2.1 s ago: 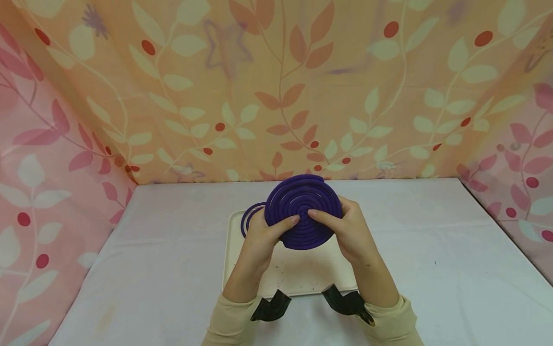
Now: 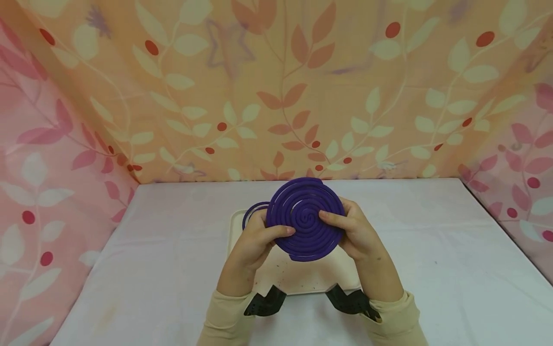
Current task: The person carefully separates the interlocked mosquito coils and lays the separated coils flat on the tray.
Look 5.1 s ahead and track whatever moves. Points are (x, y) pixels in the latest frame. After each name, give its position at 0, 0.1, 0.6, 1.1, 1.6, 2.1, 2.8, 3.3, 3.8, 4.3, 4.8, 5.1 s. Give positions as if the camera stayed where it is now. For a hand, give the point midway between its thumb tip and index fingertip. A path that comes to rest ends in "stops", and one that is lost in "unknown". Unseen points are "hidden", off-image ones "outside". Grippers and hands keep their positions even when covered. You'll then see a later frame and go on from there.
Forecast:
purple spiral mosquito coil: (305, 218) (303, 219) (300, 228) (307, 228) (312, 221) (313, 217) (315, 218) (314, 219) (317, 222) (321, 221) (320, 213) (318, 212)
purple spiral mosquito coil: (307, 220) (305, 221) (302, 230) (309, 230) (313, 223) (315, 219) (317, 220) (315, 221) (318, 224) (323, 223) (321, 215) (320, 215)
left hand: (296, 224) (294, 226) (291, 233) (297, 233) (307, 221) (306, 214) (308, 220) (306, 218) (308, 223) (309, 224) (295, 215) (293, 212)
right hand: (315, 210) (314, 213) (312, 223) (318, 225) (321, 213) (323, 211) (327, 213) (326, 213) (328, 211) (332, 209) (341, 199) (342, 197)

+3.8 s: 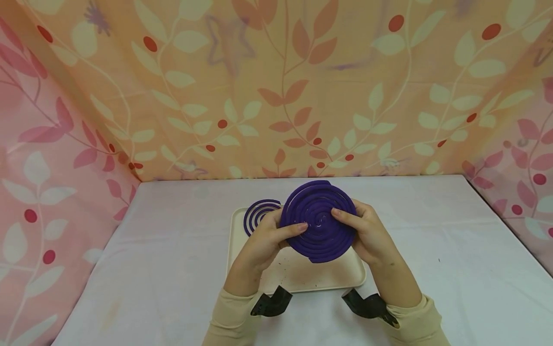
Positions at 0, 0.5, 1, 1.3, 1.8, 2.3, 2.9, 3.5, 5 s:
purple spiral mosquito coil: (318, 220) (323, 219) (321, 212) (319, 210) (319, 210) (317, 209) (311, 206) stops
purple spiral mosquito coil: (320, 222) (324, 221) (323, 214) (321, 213) (321, 213) (319, 212) (314, 210) stops
left hand: (309, 222) (310, 222) (296, 213) (294, 210) (293, 209) (291, 208) (287, 206) stops
right hand: (330, 209) (333, 207) (343, 197) (343, 195) (341, 198) (342, 202) (340, 205) stops

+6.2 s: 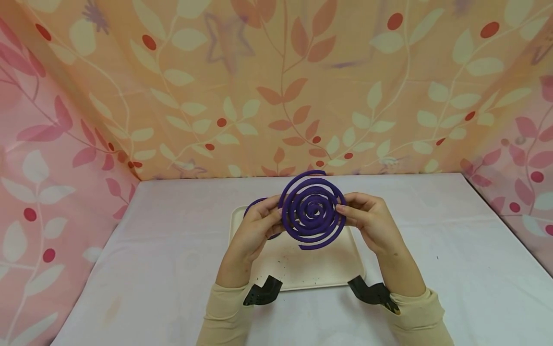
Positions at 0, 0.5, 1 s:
purple spiral mosquito coil: (310, 206) (297, 211) (261, 248)
purple spiral mosquito coil: (314, 213) (320, 215) (336, 241)
left hand: (288, 205) (275, 211) (243, 242)
right hand: (337, 206) (344, 208) (354, 233)

